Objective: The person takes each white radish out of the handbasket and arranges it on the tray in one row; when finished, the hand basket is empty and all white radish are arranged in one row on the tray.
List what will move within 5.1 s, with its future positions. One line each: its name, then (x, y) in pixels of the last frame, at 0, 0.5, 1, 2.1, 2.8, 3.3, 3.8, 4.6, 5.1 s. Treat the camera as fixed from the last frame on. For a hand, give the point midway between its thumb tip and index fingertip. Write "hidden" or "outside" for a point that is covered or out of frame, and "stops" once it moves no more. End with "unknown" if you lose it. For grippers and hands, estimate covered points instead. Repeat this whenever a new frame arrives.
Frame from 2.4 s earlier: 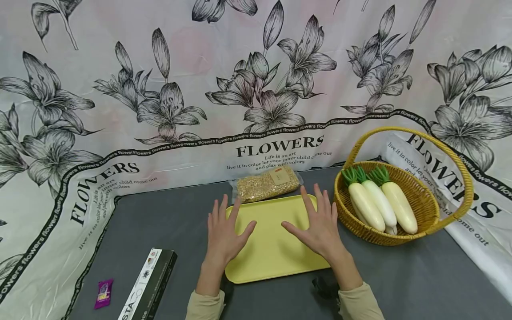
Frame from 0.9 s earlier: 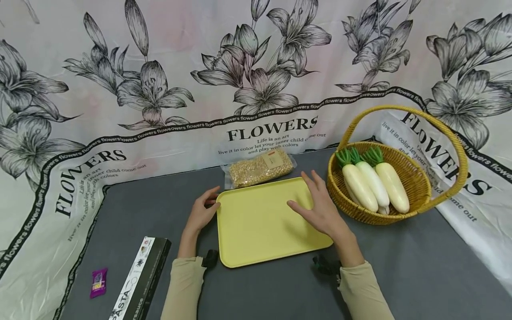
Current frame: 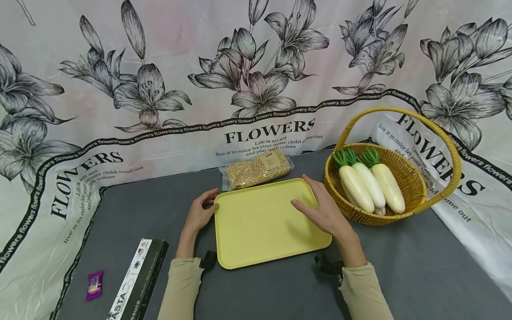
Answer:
white radish with green top: (388, 187) (388, 187) (388, 187) (388, 187) (386, 188) (385, 189) (376, 183) (362, 173) (341, 178)
right hand: (300, 187) (301, 188) (321, 176) unknown

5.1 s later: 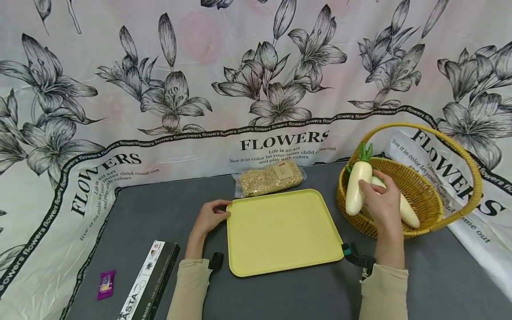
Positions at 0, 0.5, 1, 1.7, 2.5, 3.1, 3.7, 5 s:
white radish with green top: (358, 187) (337, 190) (319, 193) (292, 200) (263, 215) (251, 227) (244, 232) (246, 234)
right hand: (370, 174) (348, 178) (329, 181) (300, 188) (269, 201) (256, 211) (249, 216) (252, 220)

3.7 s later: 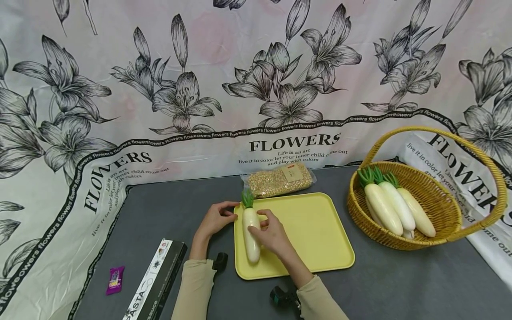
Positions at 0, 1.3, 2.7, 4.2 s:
right hand: (257, 218) (260, 222) (255, 225) (316, 185)

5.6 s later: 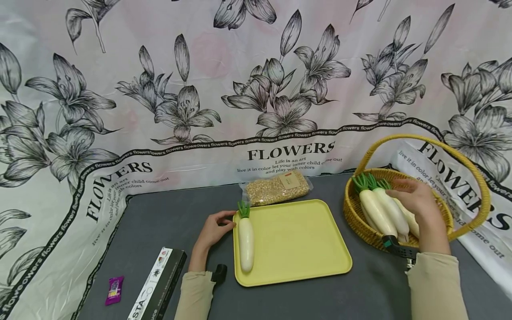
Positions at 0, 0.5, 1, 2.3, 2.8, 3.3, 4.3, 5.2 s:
white radish with green top: (392, 210) (391, 209) (391, 208) (372, 201) (346, 205) (321, 210) (278, 229) (259, 240)

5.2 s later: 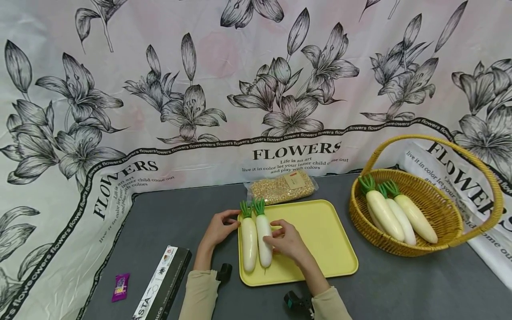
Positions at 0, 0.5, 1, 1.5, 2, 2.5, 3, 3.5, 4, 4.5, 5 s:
right hand: (270, 230) (274, 226) (283, 219) (298, 209) (320, 196) (350, 182) (379, 182) (381, 200) (382, 202) (381, 199) (372, 192)

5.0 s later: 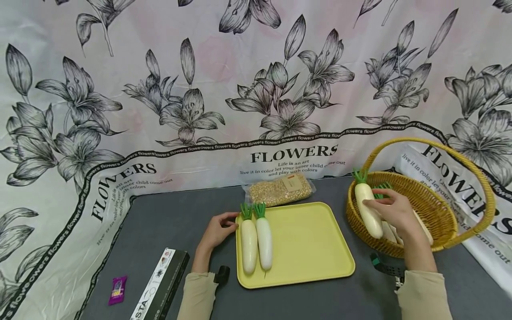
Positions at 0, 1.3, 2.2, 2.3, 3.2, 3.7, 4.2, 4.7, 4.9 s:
white radish with green top: (368, 210) (295, 226) (280, 240) (280, 240) (284, 241) stops
right hand: (368, 194) (298, 211) (284, 222) (284, 222) (290, 222) (288, 225) (299, 214) (323, 197) (334, 190)

